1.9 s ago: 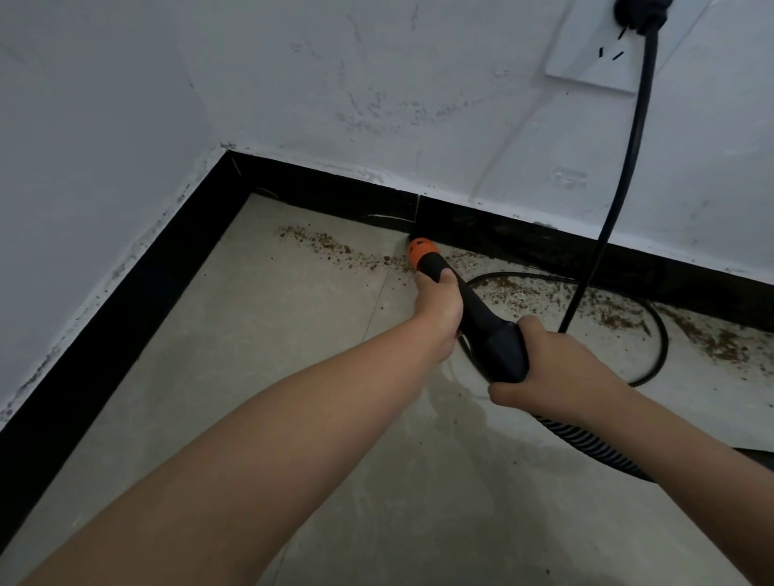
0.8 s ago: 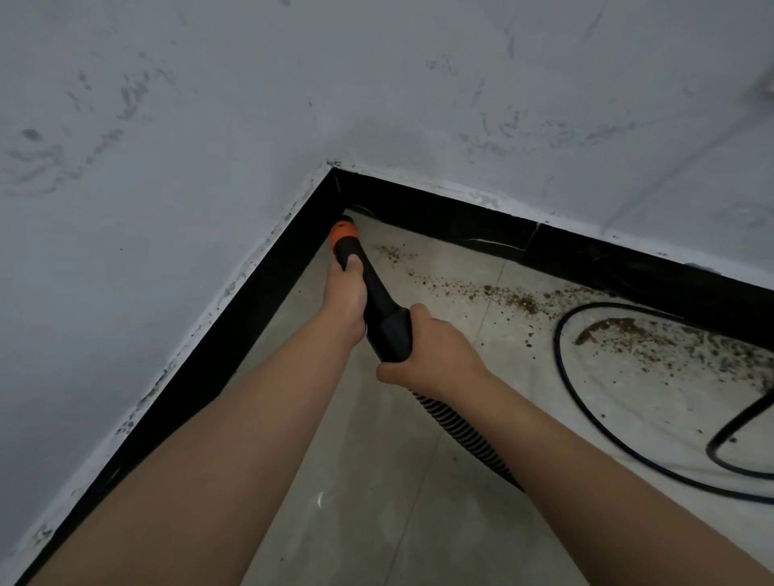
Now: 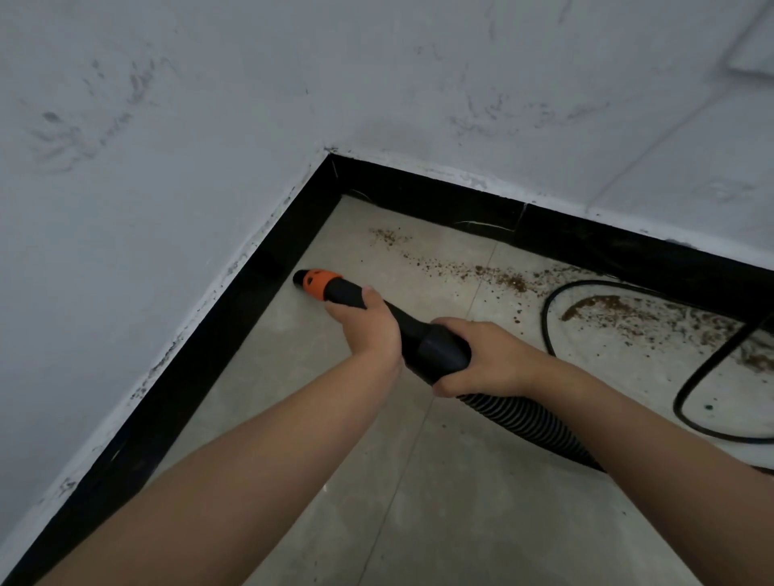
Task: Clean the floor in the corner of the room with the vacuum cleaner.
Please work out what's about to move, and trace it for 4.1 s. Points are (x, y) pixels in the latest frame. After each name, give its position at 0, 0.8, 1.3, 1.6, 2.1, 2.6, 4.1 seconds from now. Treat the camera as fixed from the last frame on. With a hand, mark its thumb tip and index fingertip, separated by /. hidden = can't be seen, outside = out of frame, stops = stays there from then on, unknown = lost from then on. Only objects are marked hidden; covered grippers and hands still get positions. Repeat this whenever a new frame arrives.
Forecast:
black vacuum hose with orange-collared nozzle: (411, 332) (425, 297) (434, 319) (430, 307) (462, 302) (477, 321) (433, 330)
left hand: (366, 285)/(331, 294) (394, 246)/(386, 250) (395, 267)/(374, 265) (392, 253)/(373, 255) (428, 247)/(405, 247) (439, 264)/(416, 265) (386, 288)/(361, 302)
right hand: (425, 388)/(414, 338) (421, 352)/(440, 311) (442, 377)/(458, 336) (435, 362)/(454, 320) (464, 356)/(480, 316) (482, 380)/(495, 335) (456, 376)/(441, 329)

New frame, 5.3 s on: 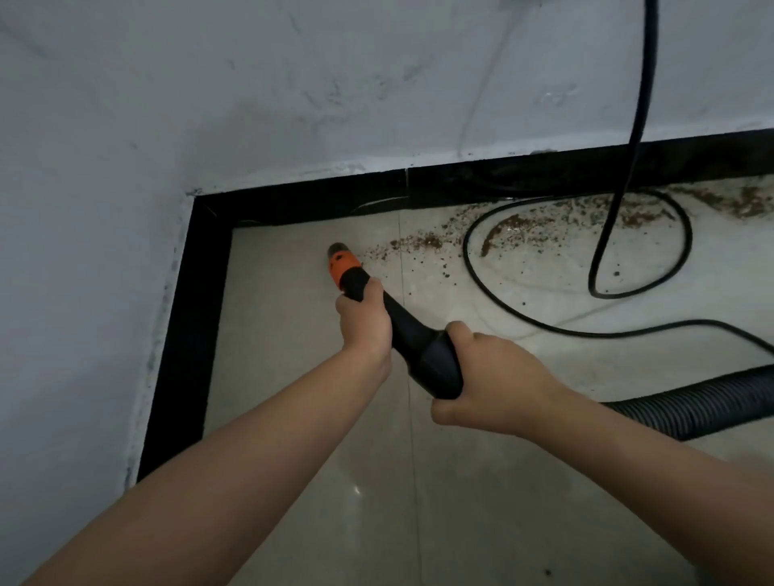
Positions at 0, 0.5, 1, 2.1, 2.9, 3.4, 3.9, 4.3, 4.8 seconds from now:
black vacuum hose with orange-collared nozzle: (411, 338) (438, 355) (471, 372) (456, 354) (437, 417) (345, 392) (386, 356) (380, 316) (473, 341)
left hand: (371, 279)/(357, 291) (389, 293)/(373, 304) (422, 324)/(407, 332) (414, 298)/(382, 296) (357, 388)/(318, 408) (288, 348)/(252, 350) (334, 309)/(307, 306) (357, 287)/(351, 280) (450, 284)/(397, 283)
right hand: (423, 399)/(440, 350) (456, 420)/(468, 371) (512, 444)/(520, 386) (477, 425)/(494, 376) (479, 468)/(452, 421) (367, 450)/(355, 363) (407, 404)/(392, 319) (404, 357)/(394, 288) (493, 408)/(495, 335)

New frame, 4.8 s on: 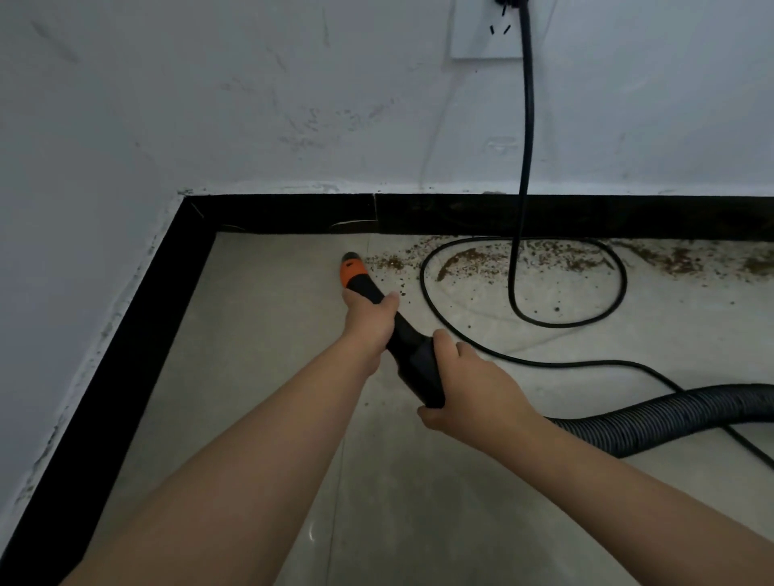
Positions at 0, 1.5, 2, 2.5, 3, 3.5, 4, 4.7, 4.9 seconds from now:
black vacuum hose with orange-collared nozzle: (406, 344) (454, 369) (436, 343) (445, 331) (469, 337) (494, 356) (466, 334) (337, 414) (323, 442)
left hand: (392, 291)/(350, 289) (430, 308)/(389, 299) (414, 284)/(371, 277) (427, 276)/(386, 264) (452, 283)/(407, 276) (474, 304)/(441, 304) (458, 274)/(408, 261) (287, 362)/(232, 368) (272, 392)/(215, 404)
right hand: (411, 405)/(423, 339) (459, 429)/(482, 381) (441, 397)/(453, 346) (448, 385)/(462, 337) (470, 400)/(496, 352) (504, 439)/(528, 381) (465, 392)/(490, 351) (360, 473)/(358, 410) (350, 506)/(343, 441)

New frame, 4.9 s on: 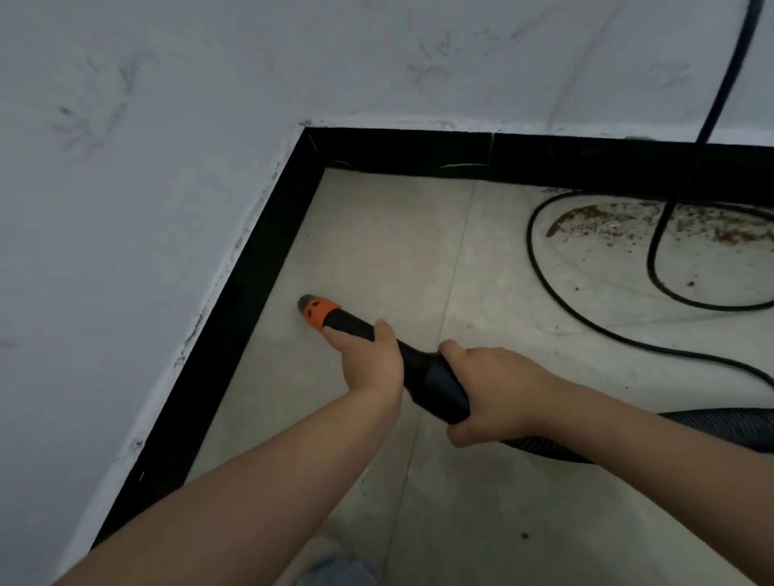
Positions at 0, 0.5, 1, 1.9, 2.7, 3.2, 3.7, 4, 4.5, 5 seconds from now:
black vacuum hose with orange-collared nozzle: (420, 369) (359, 313) (430, 289) (363, 290) (499, 319) (565, 318) (590, 285) (612, 287) (592, 285) (537, 312)
left hand: (377, 316)/(324, 319) (334, 265)/(296, 262) (415, 229)/(376, 218) (343, 241)/(312, 237) (490, 256)/(442, 233) (579, 251)/(531, 217) (609, 228)/(571, 200) (630, 232)/(592, 201) (604, 228)/(563, 200) (566, 246)/(530, 209)
right hand: (442, 428)/(442, 370) (373, 367)/(379, 316) (421, 340)/(445, 302) (366, 343)/(380, 297) (481, 376)/(515, 337) (537, 369)/(576, 344) (566, 330)/(609, 313) (585, 331)/(630, 318) (574, 333)/(615, 312) (564, 370)/(570, 338)

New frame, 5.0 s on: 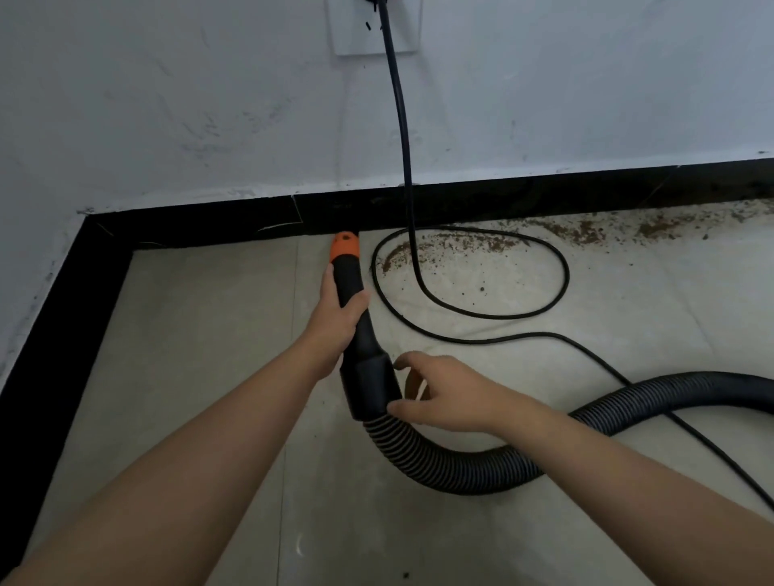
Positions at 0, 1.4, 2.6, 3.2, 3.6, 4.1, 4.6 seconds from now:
black vacuum hose with orange-collared nozzle: (363, 350) (509, 394) (723, 361) (611, 352) (620, 344) (639, 345) (653, 333)
black power cord: (429, 296) (429, 296) (396, 236) (427, 426) (544, 401) (544, 401) (536, 347)
left hand: (367, 287)/(334, 258) (404, 336)/(388, 334) (353, 252)/(367, 238) (308, 310)/(267, 305) (508, 391)/(484, 377) (517, 338)/(524, 307) (504, 334)/(506, 334)
right hand: (383, 403)/(390, 368) (547, 461)/(516, 421) (754, 421)/(717, 395) (631, 396)/(613, 379) (613, 378)/(617, 369) (627, 371)/(638, 368) (640, 359)/(652, 354)

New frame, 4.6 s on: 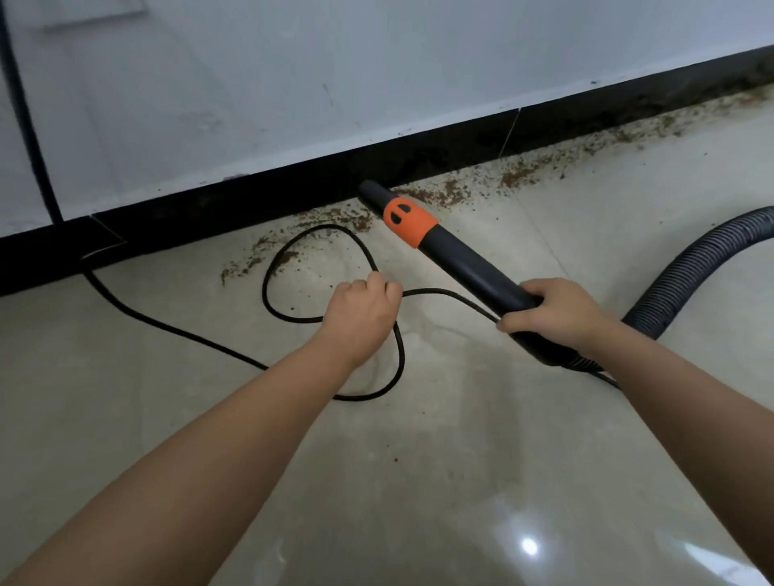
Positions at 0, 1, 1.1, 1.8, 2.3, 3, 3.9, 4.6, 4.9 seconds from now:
black vacuum hose with orange-collared nozzle: (502, 294) (338, 341) (339, 345) (341, 374) (302, 362) (313, 317) (284, 333) (329, 361) (357, 372)
black power cord: (397, 332) (212, 416) (226, 404) (335, 439) stops
left hand: (362, 326)/(366, 326) (219, 460)/(224, 450) (244, 429)/(247, 429) (286, 322)/(265, 326) (238, 295)/(201, 303) (285, 270)/(237, 261) (244, 291)/(186, 289) (297, 315)/(255, 310) (325, 319)/(312, 330)
right hand: (494, 323)/(504, 316) (331, 369)/(347, 356) (335, 372)/(355, 362) (380, 438)/(362, 378) (312, 418)/(325, 374) (319, 369)/(332, 338) (305, 354)/(305, 353) (357, 428)/(349, 404) (399, 430)/(388, 414)

